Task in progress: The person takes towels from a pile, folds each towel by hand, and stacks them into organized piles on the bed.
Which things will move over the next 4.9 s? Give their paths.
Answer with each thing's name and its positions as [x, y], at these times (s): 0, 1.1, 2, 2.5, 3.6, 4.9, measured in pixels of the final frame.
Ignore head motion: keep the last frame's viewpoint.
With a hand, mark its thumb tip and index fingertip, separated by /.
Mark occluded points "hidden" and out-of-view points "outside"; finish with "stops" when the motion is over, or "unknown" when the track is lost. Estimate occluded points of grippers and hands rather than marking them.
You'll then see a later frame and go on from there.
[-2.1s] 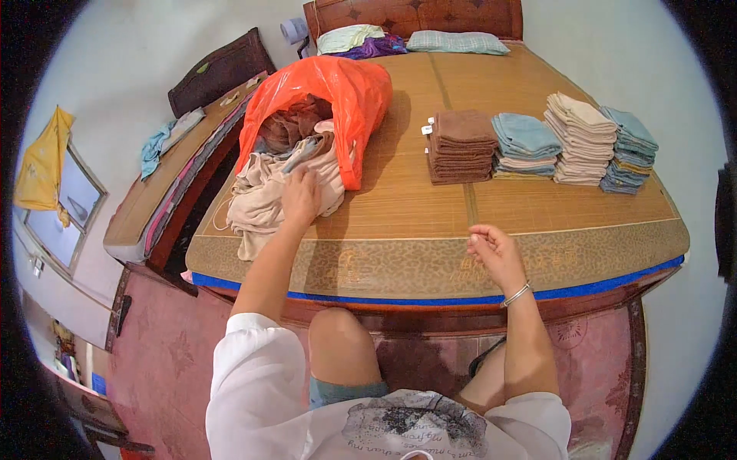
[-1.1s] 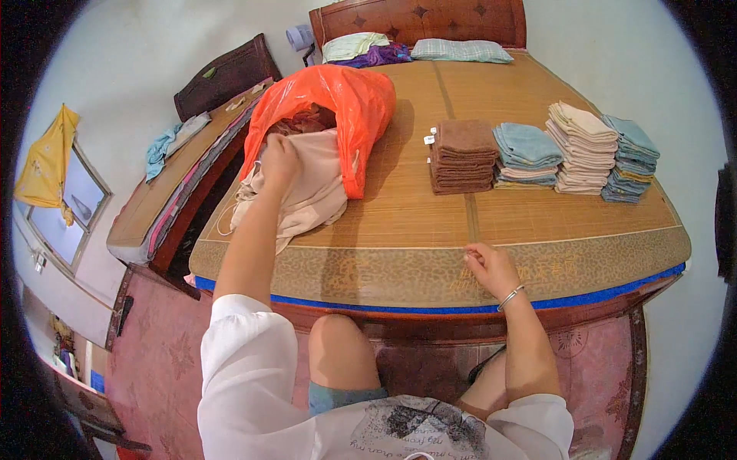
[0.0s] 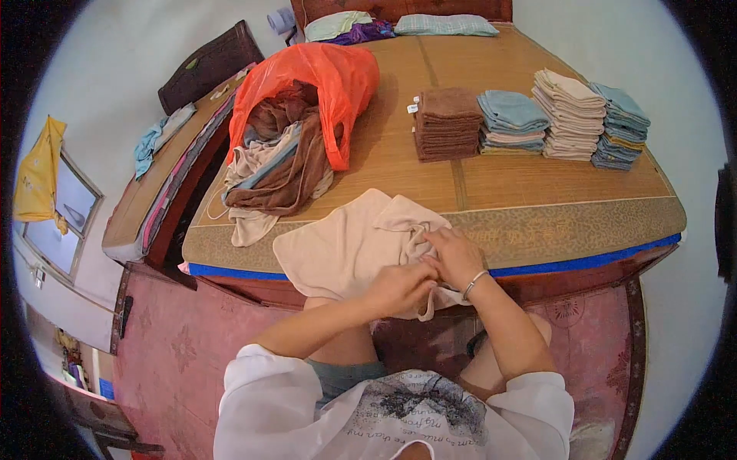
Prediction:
beige towel: [359, 247] [414, 260] [431, 265] [440, 271] [421, 271] [473, 249]
left hand: [431, 284]/[432, 276] [386, 215]/[396, 201] [436, 239]/[440, 223] [503, 228]/[504, 218] [505, 231]/[512, 224] [399, 288]/[400, 273]
right hand: [426, 259]/[427, 237] [506, 228]/[510, 213] [526, 245]/[529, 241] [529, 250]/[528, 248] [524, 224]/[521, 211] [584, 126]/[580, 119]

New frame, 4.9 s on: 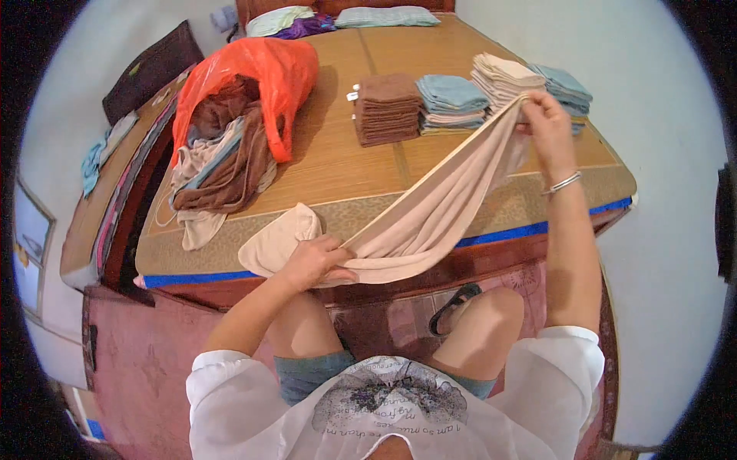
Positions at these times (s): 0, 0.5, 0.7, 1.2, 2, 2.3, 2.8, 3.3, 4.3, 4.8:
beige towel: [420, 224] [359, 177] [360, 239] [377, 267] [362, 269] [363, 267] [361, 270] [365, 271] [382, 255] [376, 241]
left hand: [352, 272]/[351, 257] [207, 233]/[208, 217] [218, 283]/[223, 270] [267, 308]/[268, 302] [272, 332]/[271, 316] [275, 328]/[273, 316] [283, 345]/[282, 333] [288, 352]/[290, 340] [263, 236]/[262, 234] [200, 239]/[198, 227]
right hand: [523, 101]/[518, 94] [598, 117]/[594, 112] [599, 175]/[598, 169] [584, 211]/[582, 204] [572, 212]/[570, 206] [574, 211]/[572, 206] [572, 215]/[570, 209] [572, 216]/[569, 211] [574, 218]/[572, 213] [604, 190]/[603, 185]

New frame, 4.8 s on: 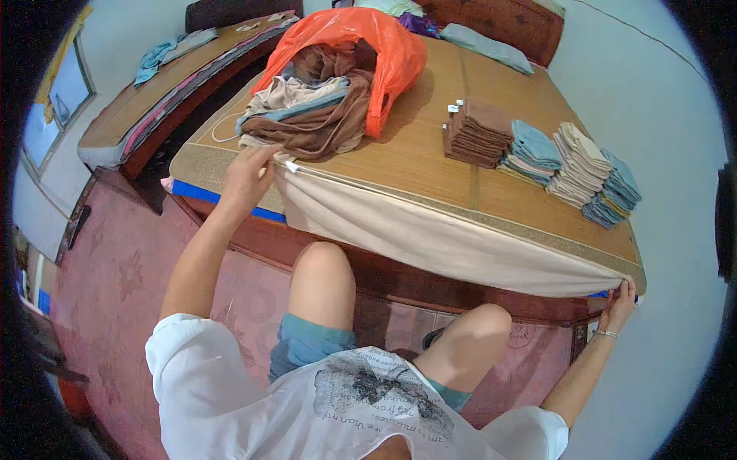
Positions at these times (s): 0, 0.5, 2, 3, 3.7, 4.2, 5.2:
beige towel: [443, 242] [442, 253] [436, 218] [440, 227] [440, 229] [438, 230] [451, 234]
left hand: [271, 164]/[275, 152] [230, 146]/[235, 144] [304, 182]/[297, 163] [438, 196]/[436, 192] [450, 207]/[450, 200] [450, 203]/[448, 200] [453, 225]/[458, 214]
right hand: [624, 281]/[625, 277] [631, 278]/[631, 269] [567, 265]/[575, 252] [513, 239]/[521, 228] [529, 231]/[533, 222] [530, 226]/[531, 224] [528, 245]/[540, 231]

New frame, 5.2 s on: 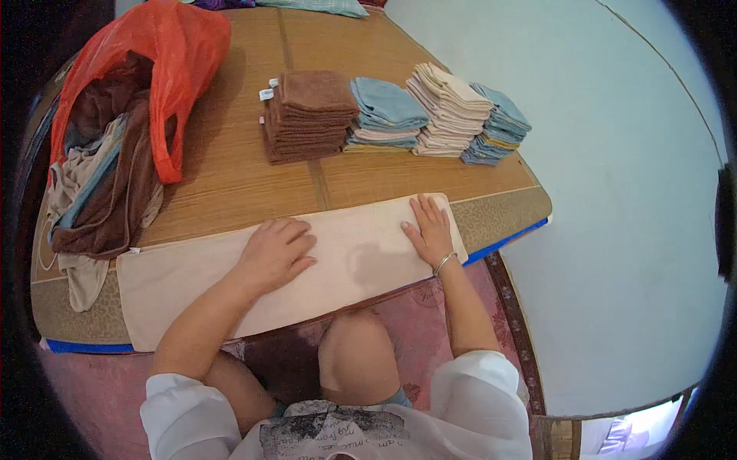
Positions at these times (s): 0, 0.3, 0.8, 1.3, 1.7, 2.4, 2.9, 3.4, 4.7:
beige towel: [311, 268] [315, 266] [321, 266] [319, 266] [323, 266] [295, 270] stops
left hand: [309, 257]/[309, 241] [304, 251]/[309, 234] [302, 247]/[307, 231] [302, 247]/[307, 232] [303, 246]/[308, 230] [301, 249]/[305, 234] [372, 273]/[370, 238] [325, 285]/[317, 237] [192, 297]/[176, 264]
right hand: [406, 225]/[415, 202] [440, 215]/[449, 201] [461, 254]/[457, 248] [460, 252]/[460, 258] [474, 250]/[474, 246] [398, 226]/[410, 201] [385, 232]/[396, 203] [384, 230]/[393, 201] [384, 225]/[393, 198]

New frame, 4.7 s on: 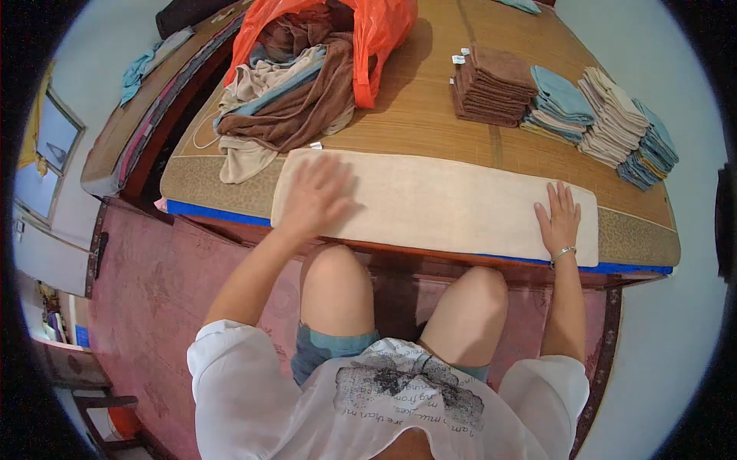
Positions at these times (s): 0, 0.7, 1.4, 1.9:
left hand: [350, 203]/[347, 171] [347, 208]/[341, 168] [391, 204]/[388, 165] [335, 182]/[325, 150]
right hand: [537, 207]/[551, 185] [466, 239]/[482, 206] [529, 210]/[545, 188] [547, 200]/[562, 178]

